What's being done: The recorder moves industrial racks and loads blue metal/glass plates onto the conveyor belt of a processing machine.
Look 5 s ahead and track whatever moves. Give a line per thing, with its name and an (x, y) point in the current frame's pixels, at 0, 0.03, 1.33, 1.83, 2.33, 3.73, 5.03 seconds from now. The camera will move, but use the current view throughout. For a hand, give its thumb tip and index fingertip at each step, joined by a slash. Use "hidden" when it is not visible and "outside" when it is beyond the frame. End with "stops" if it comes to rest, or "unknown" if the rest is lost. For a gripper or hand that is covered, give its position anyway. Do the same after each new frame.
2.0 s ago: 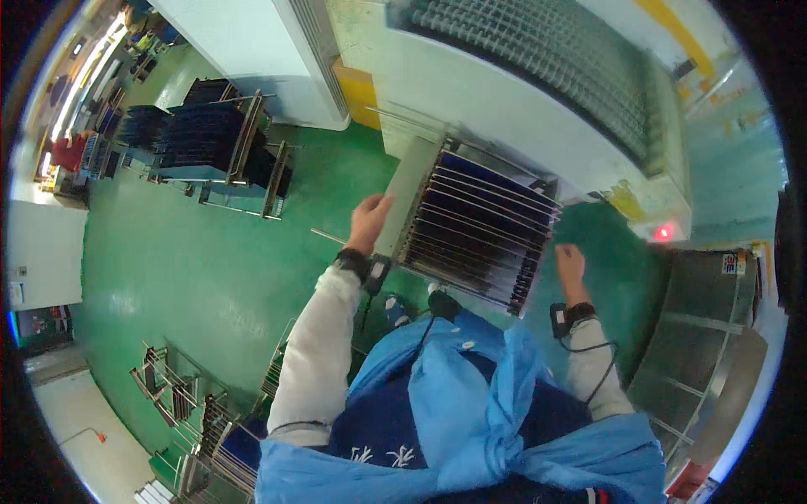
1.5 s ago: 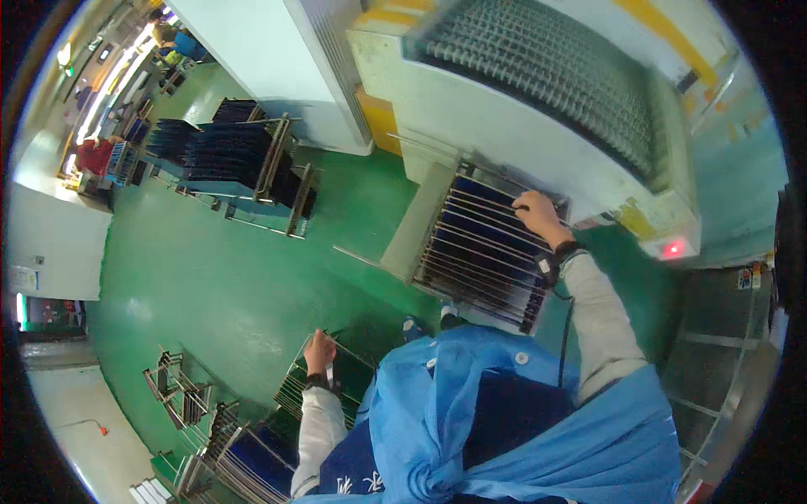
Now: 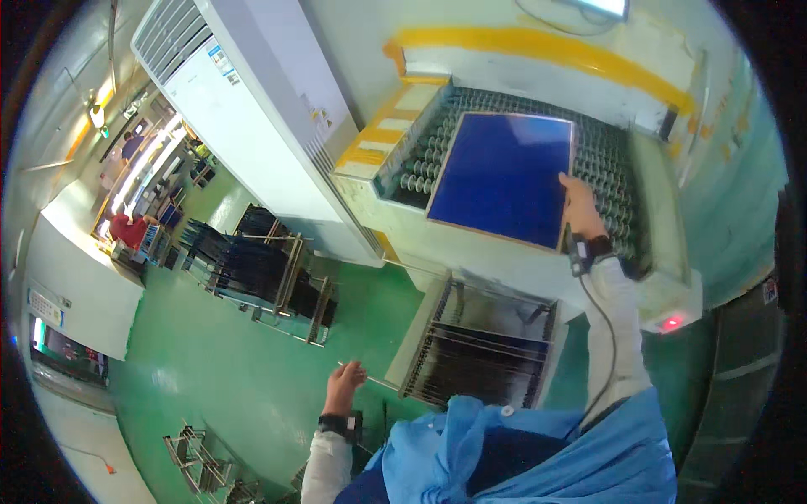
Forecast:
blue copper-edged plate: (504, 176) (502, 176) (578, 178) (591, 176) (588, 161) (591, 127) (591, 127)
blue copper-edged plate: hidden hidden (512, 144) (505, 144) (495, 138) hidden (504, 104)
left hand: (353, 363)/(360, 366) (349, 366)/(357, 369) (508, 207)/(500, 180) (493, 189)/(481, 163) (469, 165)/(461, 146) (447, 241)/(450, 221) (418, 350)/(417, 347)
right hand: (562, 194)/(560, 177) (560, 192)/(557, 174) (566, 228)/(578, 206) (584, 220)/(597, 202) (582, 196)/(593, 183) (517, 327)/(515, 317) (522, 335)/(526, 336)

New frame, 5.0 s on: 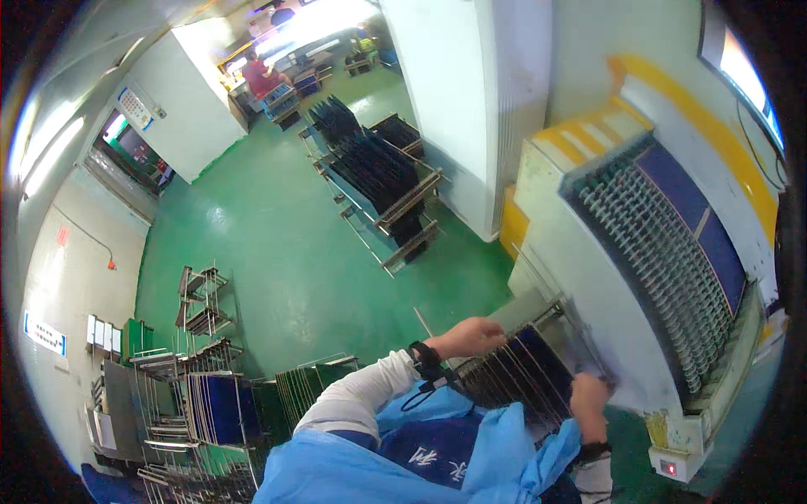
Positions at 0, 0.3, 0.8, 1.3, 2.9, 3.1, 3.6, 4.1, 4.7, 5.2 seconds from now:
blue copper-edged plate: (547, 363) (580, 359) (623, 303) (610, 265) (628, 221) (632, 217) (660, 192) stops
blue copper-edged plate: hidden hidden (699, 311) (675, 335) (691, 312) (694, 308) (716, 276) stops
blue copper-edged plate: hidden hidden hidden hidden hidden hidden hidden (533, 375) (527, 378) (594, 357)
left hand: (503, 341)/(501, 336) (516, 336)/(516, 330) (551, 310)/(546, 308) (561, 242)/(560, 244) (622, 233)/(625, 204) (624, 239)/(629, 213) (546, 269)/(548, 258) (471, 298)/(469, 290) (480, 321)/(478, 314) (499, 316)/(498, 309)
right hand: (578, 383)/(579, 386) (626, 380)/(631, 383) (667, 351)/(669, 343) (705, 357)/(698, 351) (687, 332)/(704, 323) (689, 326)/(703, 320) (561, 395)/(569, 387) (543, 398)/(550, 390) (548, 398)/(549, 400) (632, 385)/(637, 394)

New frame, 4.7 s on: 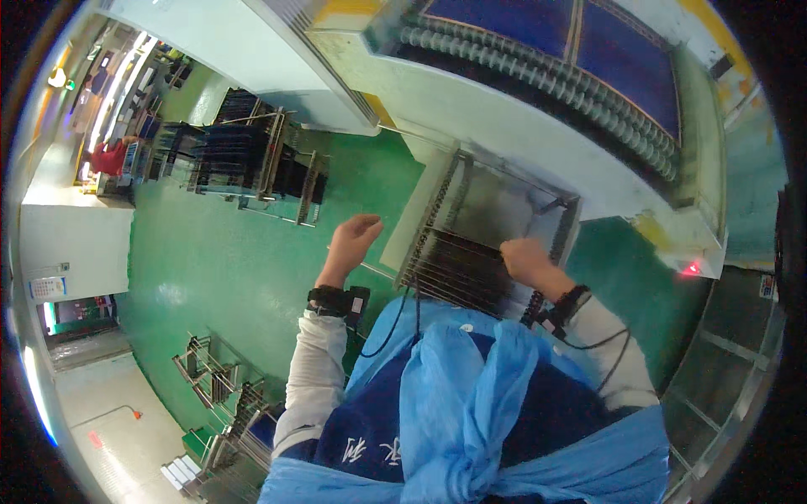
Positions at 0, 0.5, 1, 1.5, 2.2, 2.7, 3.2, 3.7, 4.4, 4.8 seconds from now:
blue copper-edged plate: (473, 248) (513, 201) (511, 145) (523, 135) (487, 79) (487, 67) (485, 60) (487, 53) (490, 49) (493, 46)
blue copper-edged plate: hidden hidden (619, 153) (632, 151) (642, 132) (653, 118) (652, 111) (654, 101) stops
left hand: (379, 227)/(377, 220) (392, 211)/(390, 204) (416, 196)/(422, 199) (424, 171)/(432, 174) (389, 134)/(397, 136) (380, 122)/(383, 123) (378, 110)/(381, 110) (381, 100)/(383, 105) (386, 92)/(390, 95) (387, 88)/(392, 91)
right hand: (508, 256)/(510, 257) (583, 212)/(598, 220) (597, 177)/(589, 174) (591, 209)/(572, 201) (641, 235)/(638, 226) (619, 218)/(610, 213) (628, 213)/(622, 208) (633, 204)/(625, 200) (636, 196)/(627, 197) (637, 193)/(630, 197)

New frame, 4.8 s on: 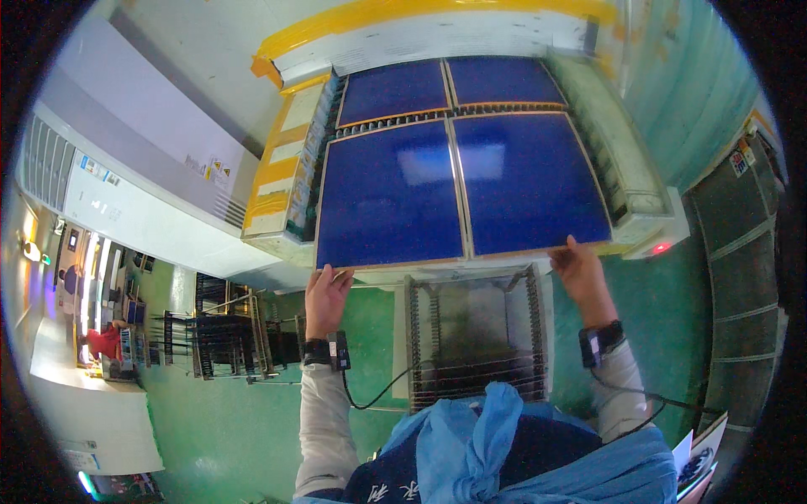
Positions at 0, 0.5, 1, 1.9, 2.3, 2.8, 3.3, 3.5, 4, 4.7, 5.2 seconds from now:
blue copper-edged plate: (390, 195) (396, 109) stops
blue copper-edged plate: (530, 184) (526, 172) (501, 96) stops
blue copper-edged plate: hidden hidden hidden (460, 362) (456, 355) (465, 342) hidden hidden hidden (461, 341) (463, 339)
left hand: (325, 268)/(330, 270) (322, 289)/(329, 281) (315, 356)/(321, 349) (358, 392)/(362, 386) (381, 392)/(383, 391) (402, 395)/(399, 391) (401, 413)/(399, 412) (404, 419)/(404, 418) (403, 412)/(401, 412) (404, 404)/(403, 402) (405, 412)/(403, 412)
right hand: (573, 236)/(568, 245) (570, 228)/(561, 237) (497, 336)/(498, 328) (494, 367)/(490, 362) (492, 357)/(493, 352) (503, 346)/(503, 340) (465, 336)/(465, 328) (453, 332)/(454, 324) (450, 328)/(452, 319) (496, 337)/(500, 330) (497, 345)/(503, 338)

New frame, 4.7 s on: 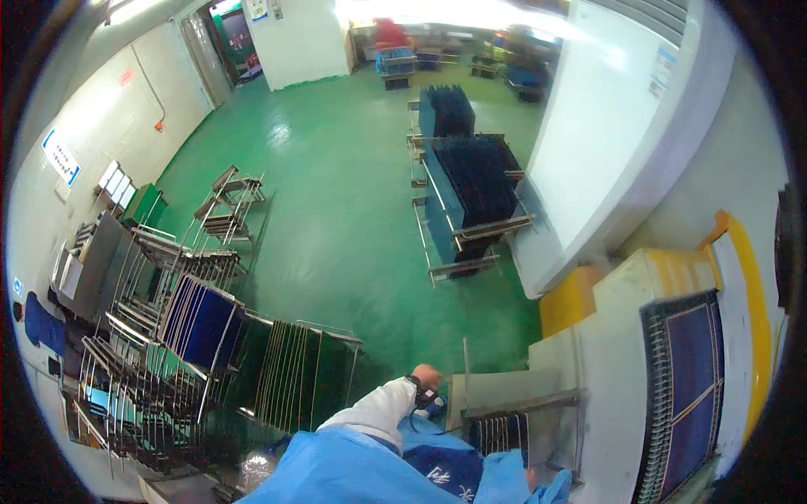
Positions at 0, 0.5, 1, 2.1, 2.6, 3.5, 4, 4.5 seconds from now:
blue copper-edged plate: (522, 438) (520, 441) (525, 444) (663, 431) (684, 487) (686, 498) (690, 492) (693, 488)
left hand: (438, 383)/(437, 380) (427, 383)/(426, 380) (435, 368)/(435, 365) (572, 373)/(571, 380) (586, 352)/(589, 358) (609, 333)/(609, 338) (610, 328)/(610, 332) (616, 326)/(615, 330)
right hand: (528, 468)/(531, 469) (515, 468)/(518, 471) (517, 474)/(521, 477) (639, 454)/(633, 446) outside/(609, 502) outside outside outside

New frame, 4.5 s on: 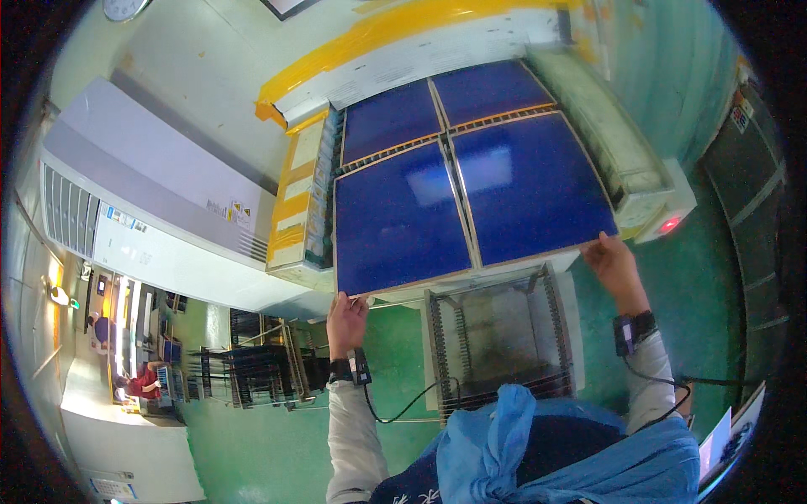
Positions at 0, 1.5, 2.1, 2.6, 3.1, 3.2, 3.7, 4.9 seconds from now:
blue copper-edged plate: (531, 189) (456, 260) stops
blue copper-edged plate: (400, 219) (354, 225) stops
left hand: (341, 295)/(346, 295) (353, 396)/(359, 390) (399, 412)/(404, 405) (413, 405)/(419, 402) (429, 415)/(431, 413) (432, 418)/(433, 414) stops
right hand: (606, 233)/(604, 240) (503, 388)/(497, 373) (509, 389)/(504, 382) (524, 373)/(519, 368) (520, 375)/(520, 367) stops

